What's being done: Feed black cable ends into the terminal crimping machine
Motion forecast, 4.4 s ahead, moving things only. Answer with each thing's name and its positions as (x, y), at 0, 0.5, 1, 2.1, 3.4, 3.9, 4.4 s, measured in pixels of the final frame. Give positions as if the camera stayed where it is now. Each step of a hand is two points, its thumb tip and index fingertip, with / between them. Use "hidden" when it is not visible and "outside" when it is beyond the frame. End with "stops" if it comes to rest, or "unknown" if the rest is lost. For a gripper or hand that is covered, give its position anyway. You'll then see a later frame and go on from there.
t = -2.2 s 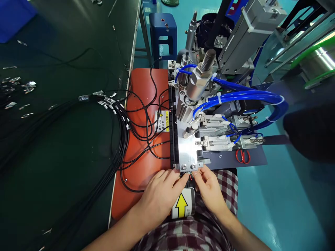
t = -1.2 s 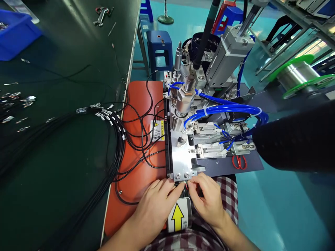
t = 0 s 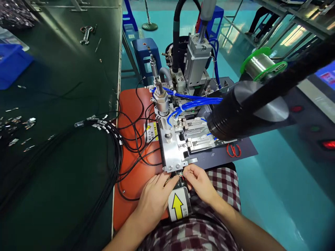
black cable with stripped wire ends: (121, 195) (127, 197) (128, 196) (136, 200) (135, 215) (144, 216) (132, 244)
left hand: (167, 185)/(178, 176) (169, 192)/(180, 177) (171, 194)/(182, 179) (172, 189)/(181, 176) (172, 188)/(180, 177) (174, 188)/(181, 176) (170, 188)/(178, 177)
right hand: (183, 170)/(185, 177) (184, 168)/(184, 175) (183, 170)/(183, 174) (186, 177)/(185, 182) (185, 171)/(185, 177) (187, 169)/(185, 176) (185, 173)/(186, 177)

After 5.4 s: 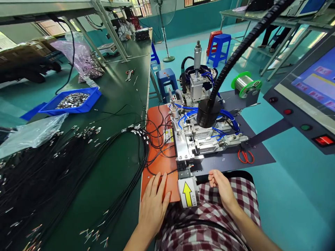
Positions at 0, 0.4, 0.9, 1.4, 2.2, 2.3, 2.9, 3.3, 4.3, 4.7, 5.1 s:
black cable with stripped wire ends: hidden hidden (139, 166) (141, 166) (151, 162) (151, 165) (150, 176) (153, 174) stops
left hand: (166, 190)/(165, 173) (152, 173)/(154, 165) (134, 179)/(141, 170) (136, 180)/(142, 167) (165, 183)/(169, 184) (165, 189)/(168, 193) (182, 194)/(184, 196) (189, 178)/(191, 184) (191, 178)/(191, 177) (189, 176)/(188, 179) (191, 178)/(190, 179)
right hand: (213, 170)/(209, 174) (215, 173)/(212, 175) (192, 189)/(191, 189) (185, 187)/(176, 186) (201, 186)/(198, 187) (206, 188)/(203, 188) (189, 184)/(189, 185) (197, 174)/(198, 179) (193, 181)/(195, 187) stops

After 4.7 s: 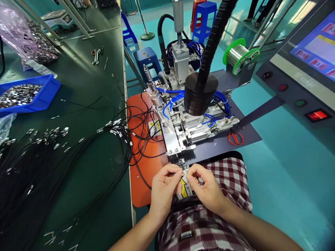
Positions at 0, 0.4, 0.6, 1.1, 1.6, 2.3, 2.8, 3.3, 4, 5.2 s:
left hand: (182, 171)/(181, 173) (184, 173)/(184, 173) (186, 174)/(183, 175) (187, 175)/(184, 177) (187, 180)/(186, 183) (184, 176)/(182, 177) (179, 172)/(179, 177) (183, 176)/(185, 180) (182, 175)/(183, 176) (182, 172)/(182, 174)
right hand: (188, 175)/(189, 181) (187, 173)/(189, 178) (191, 170)/(190, 173) (189, 173)/(187, 175) (185, 175)/(188, 179) (187, 173)/(189, 178) (183, 174)/(185, 179) (189, 171)/(189, 177) (189, 171)/(188, 173) (184, 175)/(185, 180)

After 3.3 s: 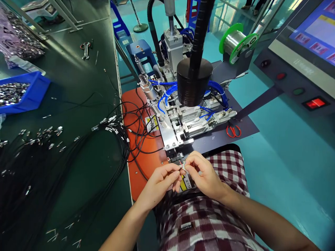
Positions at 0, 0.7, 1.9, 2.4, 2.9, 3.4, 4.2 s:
black cable with stripped wire ends: (140, 171) (140, 171) (140, 167) (140, 167) (140, 169) (136, 171) (133, 172)
left hand: (181, 170)/(184, 173) (180, 169)/(181, 170) (180, 166)/(180, 168) (180, 165)/(178, 170) (179, 165)/(177, 171) (174, 165)/(176, 163) (168, 163)/(177, 156)
right hand: (187, 165)/(188, 171) (187, 165)/(187, 167) (182, 169)/(184, 174) (182, 167)/(182, 168) (182, 166)/(181, 167) (185, 156)/(186, 161) (183, 152)/(185, 157)

